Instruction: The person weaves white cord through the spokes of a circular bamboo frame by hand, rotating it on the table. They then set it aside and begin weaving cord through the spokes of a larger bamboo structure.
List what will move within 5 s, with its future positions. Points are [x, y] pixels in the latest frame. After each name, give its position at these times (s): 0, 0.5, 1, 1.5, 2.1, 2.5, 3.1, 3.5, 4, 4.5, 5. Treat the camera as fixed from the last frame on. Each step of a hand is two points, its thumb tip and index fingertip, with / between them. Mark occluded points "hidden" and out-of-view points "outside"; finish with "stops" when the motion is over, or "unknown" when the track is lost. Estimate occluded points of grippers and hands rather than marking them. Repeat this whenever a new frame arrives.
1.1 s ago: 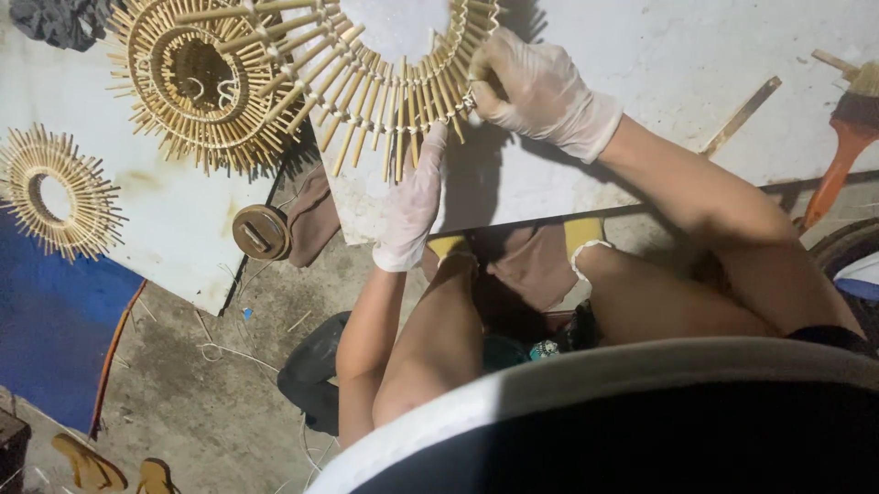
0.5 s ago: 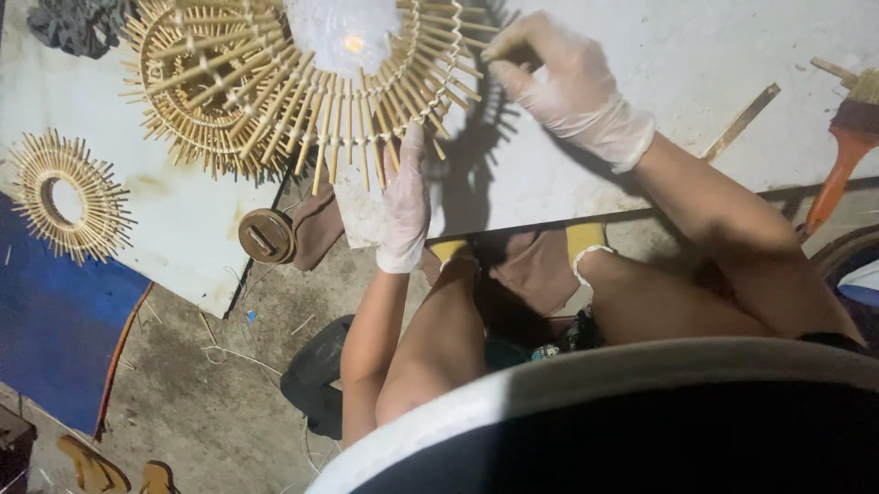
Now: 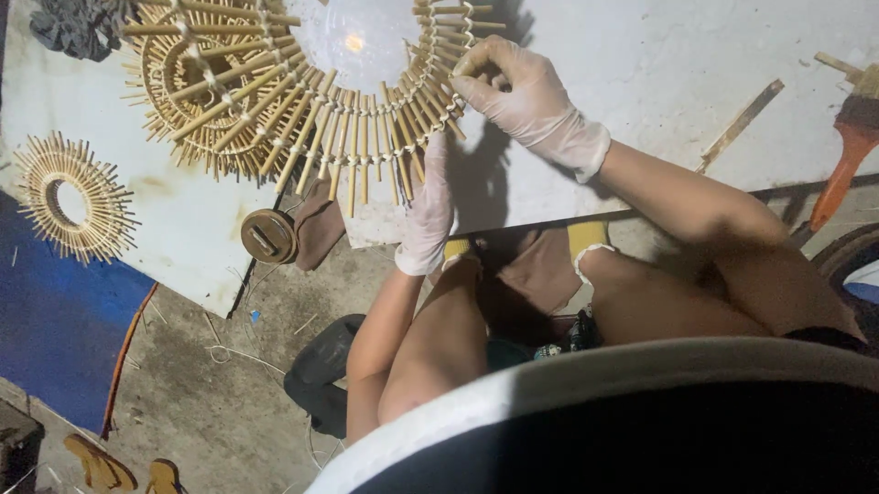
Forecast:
large circular bamboo spoke frame with white cord: [346, 41] [359, 45] [386, 52] [373, 42] [347, 31] [365, 41] [375, 40] [439, 43] [450, 45] [484, 56] [494, 67]
left hand: [438, 160]/[436, 131] [456, 162]/[441, 132] [453, 170]/[448, 141] [453, 159]/[447, 128] [438, 166]/[434, 132] [452, 157]/[452, 130] [397, 161]/[407, 133] [411, 177]/[430, 157] [417, 175]/[435, 159] [429, 184]/[441, 152] [434, 196]/[445, 156]
right hand: [457, 88]/[463, 77] [475, 96]/[479, 95] [480, 94]/[479, 96] [478, 95]/[483, 98] [470, 88]/[481, 84] [478, 91]/[484, 89] [512, 120]/[503, 117] [528, 128]/[511, 120] [543, 124]/[524, 112] [617, 172]/[599, 156] [652, 150]/[630, 127]

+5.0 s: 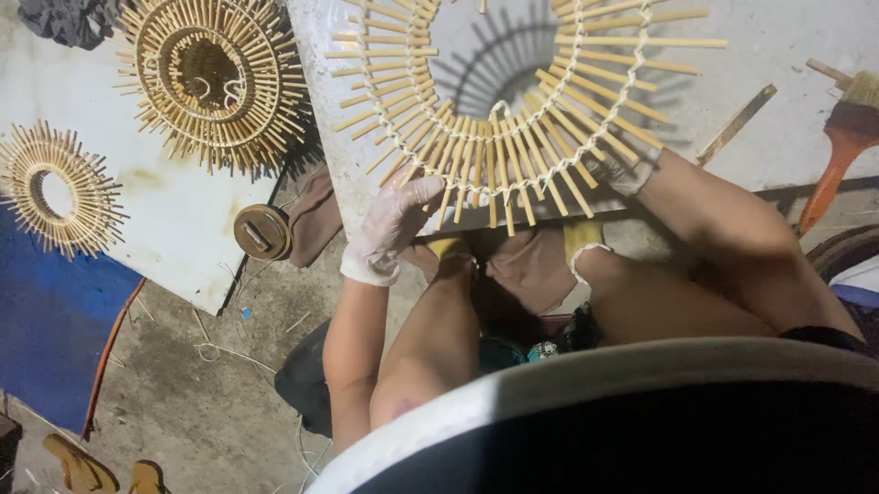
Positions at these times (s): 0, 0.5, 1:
large circular bamboo spoke frame with white cord: [497, 55] [529, 67] [543, 69]
left hand: [434, 185]/[445, 145] [438, 206]/[436, 169] [444, 200]/[450, 160]
right hand: [652, 144]/[630, 121] [677, 158]/[653, 127] [681, 187]/[664, 160]

